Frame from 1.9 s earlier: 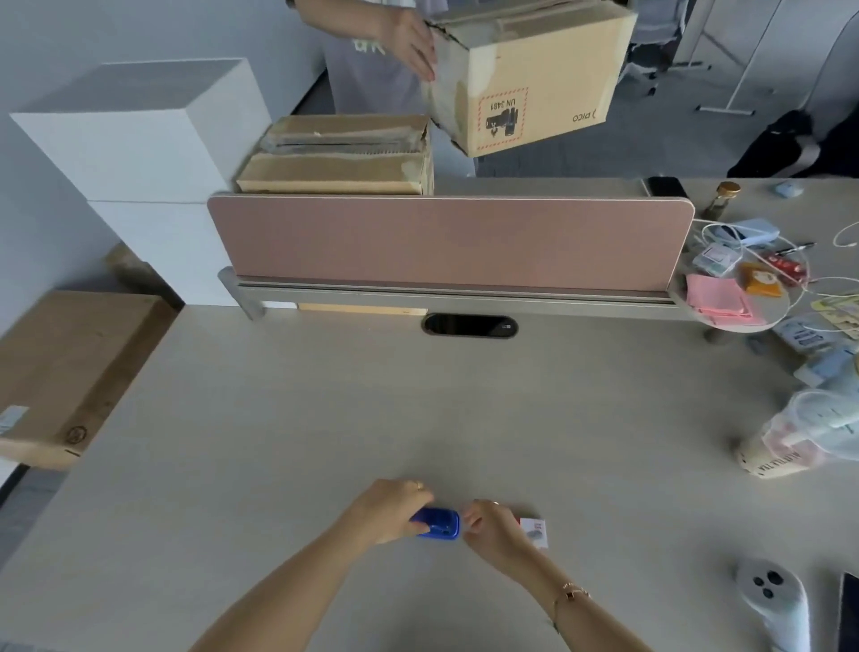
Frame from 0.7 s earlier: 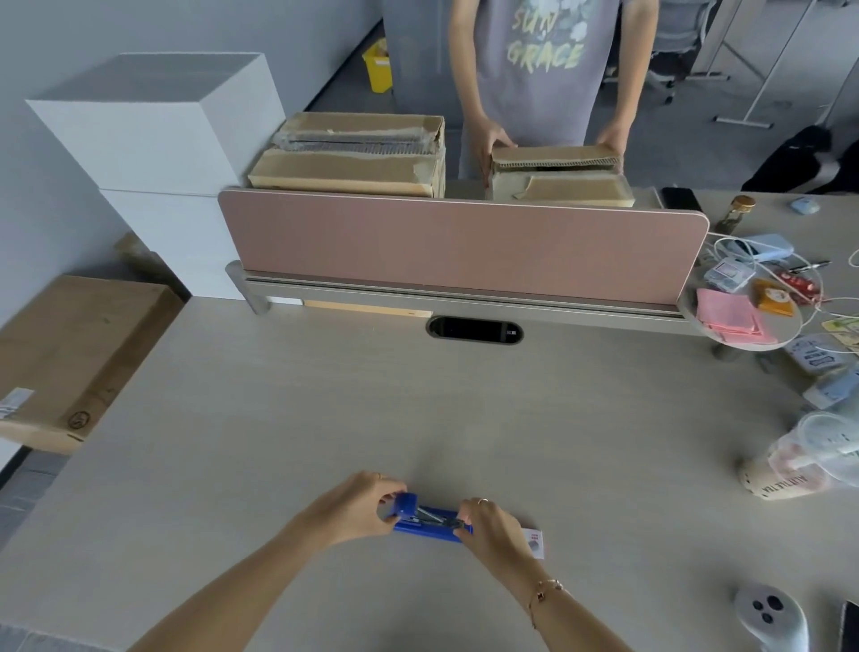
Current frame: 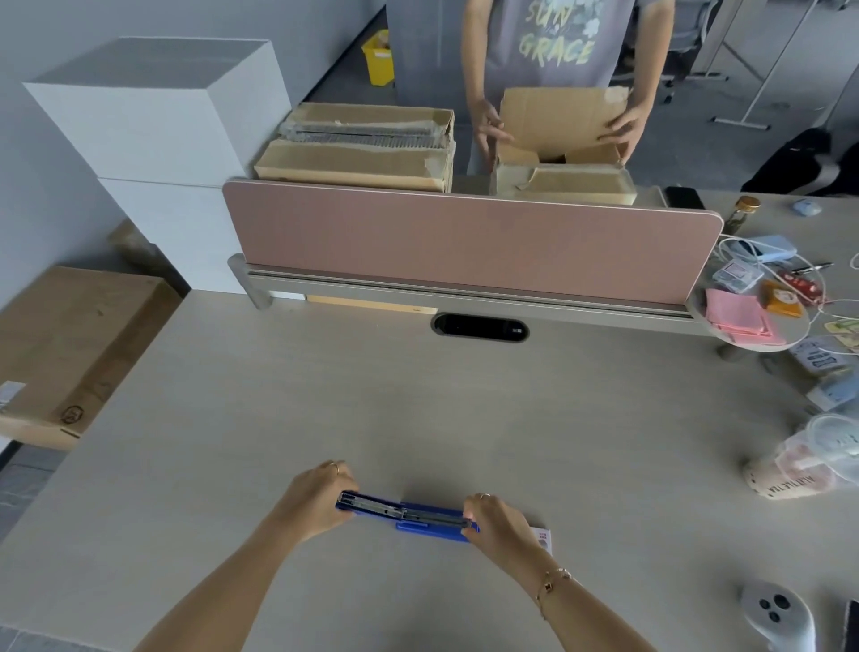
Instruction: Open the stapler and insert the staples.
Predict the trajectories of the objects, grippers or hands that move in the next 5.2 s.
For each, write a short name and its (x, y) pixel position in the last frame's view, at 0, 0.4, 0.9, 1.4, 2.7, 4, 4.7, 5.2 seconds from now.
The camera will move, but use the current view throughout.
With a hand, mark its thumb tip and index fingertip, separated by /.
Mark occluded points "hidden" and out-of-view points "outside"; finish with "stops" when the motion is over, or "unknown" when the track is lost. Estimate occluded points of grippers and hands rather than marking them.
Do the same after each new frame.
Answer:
left hand: (351, 504)/(349, 500) (325, 553)/(337, 527) (442, 511)/(445, 485) (498, 555)/(499, 518) (509, 535)/(501, 518) (497, 532)/(500, 515) (497, 527)/(499, 519) (507, 529)/(500, 508)
right hand: (468, 522)/(471, 521) (473, 516)/(473, 516) (536, 529)/(537, 510) (545, 545)/(550, 524) (553, 545)/(549, 531) (565, 543)/(562, 524) stops

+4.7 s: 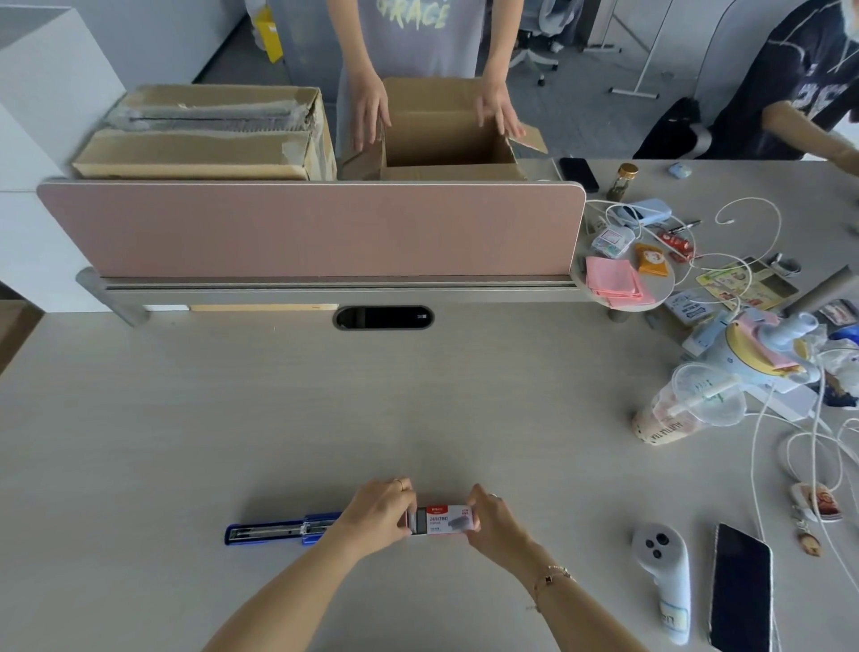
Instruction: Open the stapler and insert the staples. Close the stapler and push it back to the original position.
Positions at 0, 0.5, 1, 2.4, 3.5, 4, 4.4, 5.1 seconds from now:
blue stapler: (303, 528) (303, 528) (303, 528) (303, 528) (303, 528) (303, 528) (297, 533) (287, 549)
strip of metal staples: hidden hidden (411, 520) (378, 502) (365, 520) (358, 523) hidden hidden
left hand: (405, 522)/(407, 513) (416, 521)/(409, 501) (415, 523)/(405, 515) (382, 503)/(365, 499) (348, 522)/(350, 522) (340, 522)/(345, 514) (255, 543)/(255, 521) (246, 539)/(248, 529)
right hand: (475, 524)/(470, 506) (478, 523)/(471, 506) (476, 525)/(473, 505) (384, 510)/(390, 513) (376, 517)/(374, 514) (375, 516)/(375, 506) (373, 516)/(375, 507) (372, 523)/(373, 517)

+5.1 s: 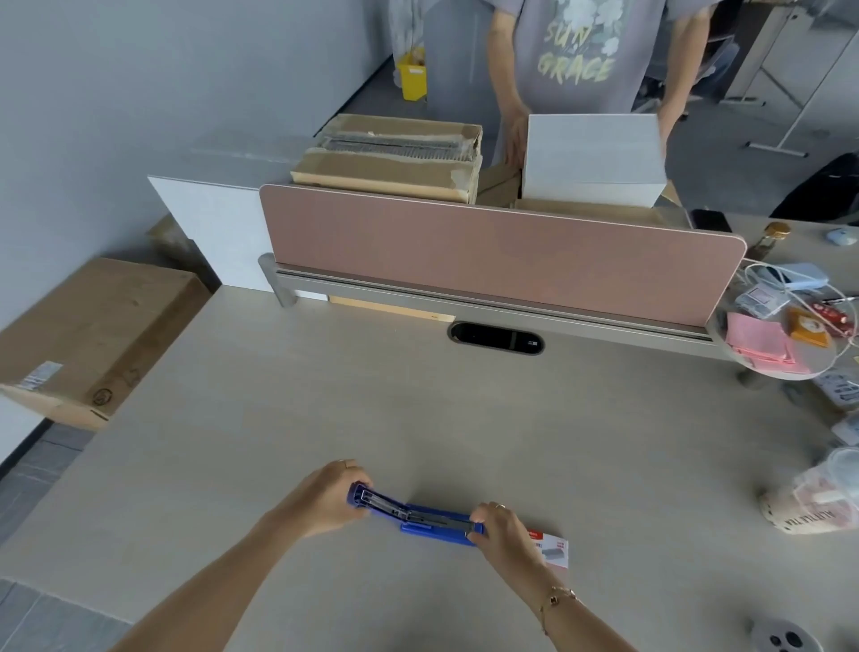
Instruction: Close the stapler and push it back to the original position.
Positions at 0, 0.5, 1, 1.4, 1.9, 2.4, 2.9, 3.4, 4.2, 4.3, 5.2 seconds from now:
blue stapler: (423, 520) (482, 524) (501, 516) (484, 518) (469, 511) (453, 502) (446, 505) (461, 486) (510, 320) (513, 305) (519, 267)
left hand: (363, 507)/(366, 499) (437, 515)/(433, 508) (442, 529)/(442, 511) (422, 520)/(429, 510) (424, 519)/(426, 508) (413, 523)/(421, 508) (408, 519)/(414, 513) (418, 496)/(425, 494) (461, 377)/(466, 377) (464, 367)/(468, 367) (475, 349)/(479, 346)
right hand: (471, 527)/(471, 522) (487, 536)/(473, 527) (485, 538)/(481, 531) (477, 529)/(477, 510) (477, 526)/(478, 511) (477, 528)/(478, 515) (469, 528)/(472, 516) (481, 506)/(480, 490) (517, 385)/(517, 371) (519, 375)/(519, 360) (523, 351)/(524, 340)

